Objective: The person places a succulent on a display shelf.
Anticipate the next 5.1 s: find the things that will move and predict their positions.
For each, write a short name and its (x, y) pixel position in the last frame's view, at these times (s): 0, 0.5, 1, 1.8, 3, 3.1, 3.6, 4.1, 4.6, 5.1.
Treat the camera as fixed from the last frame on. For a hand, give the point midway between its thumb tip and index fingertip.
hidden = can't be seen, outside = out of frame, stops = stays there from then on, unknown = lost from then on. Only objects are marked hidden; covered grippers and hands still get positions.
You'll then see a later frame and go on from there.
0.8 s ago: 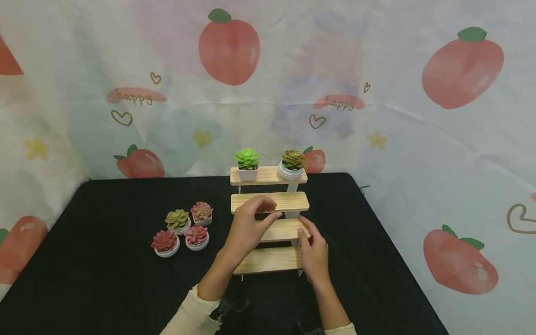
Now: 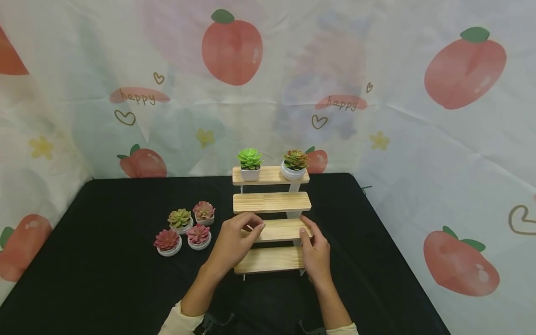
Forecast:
left hand: (274, 225) (255, 226) (238, 230) (191, 230) (176, 234) (177, 235) (180, 236) stops

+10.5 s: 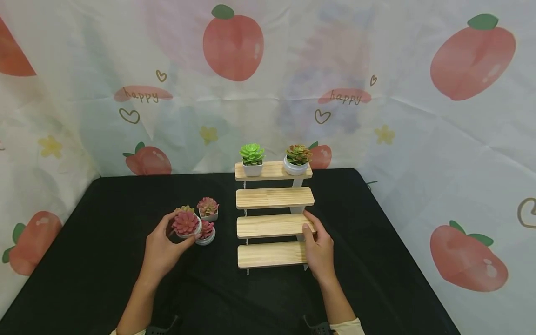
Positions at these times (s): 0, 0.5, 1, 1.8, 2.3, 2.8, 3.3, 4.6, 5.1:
dark red succulent in round white pot: (187, 225) (190, 224) (194, 220) (200, 217) (201, 215) (205, 212) (209, 211) (217, 206) (221, 204)
left hand: (199, 224) (203, 224) (207, 219) (213, 217) (214, 216) (216, 213) (222, 211) (230, 206) (234, 205)

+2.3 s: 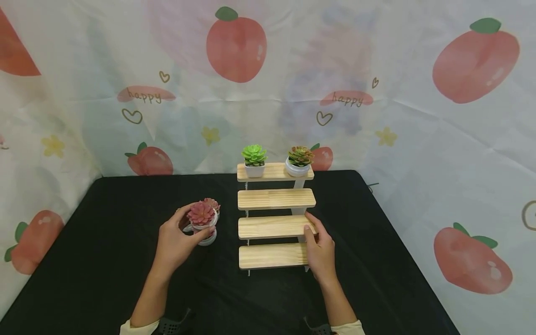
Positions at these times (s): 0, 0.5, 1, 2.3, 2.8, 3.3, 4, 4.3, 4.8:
dark red succulent in round white pot: (203, 216) (206, 213) (211, 211) (219, 206) (223, 205) (225, 202) (233, 200) (236, 200) (242, 198)
left hand: (215, 216) (218, 213) (224, 212) (232, 206) (236, 206) (238, 202) (245, 201) (249, 200) (256, 199)

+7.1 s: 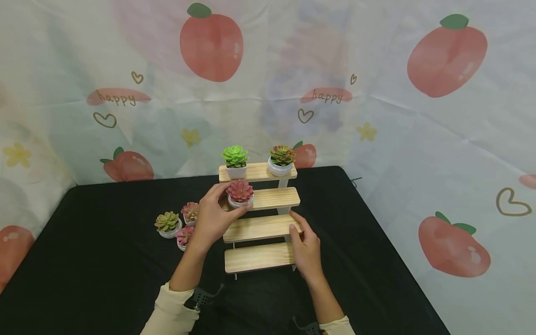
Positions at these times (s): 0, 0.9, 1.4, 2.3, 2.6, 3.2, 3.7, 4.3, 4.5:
left hand: (254, 194) (254, 194) (253, 193) (252, 194) (251, 195) (247, 198) (240, 200) (232, 205) (228, 208)

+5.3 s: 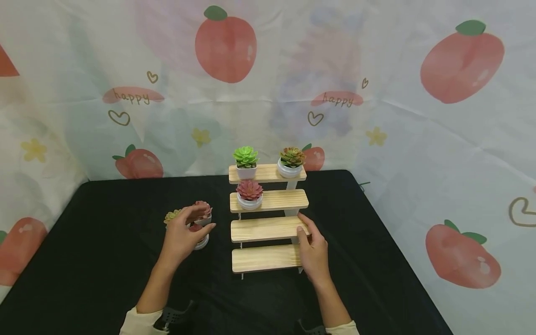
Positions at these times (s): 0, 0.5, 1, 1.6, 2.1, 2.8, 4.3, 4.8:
left hand: (221, 216) (212, 223) (211, 225) (212, 227) (213, 229) (214, 230) (210, 237) (211, 235)

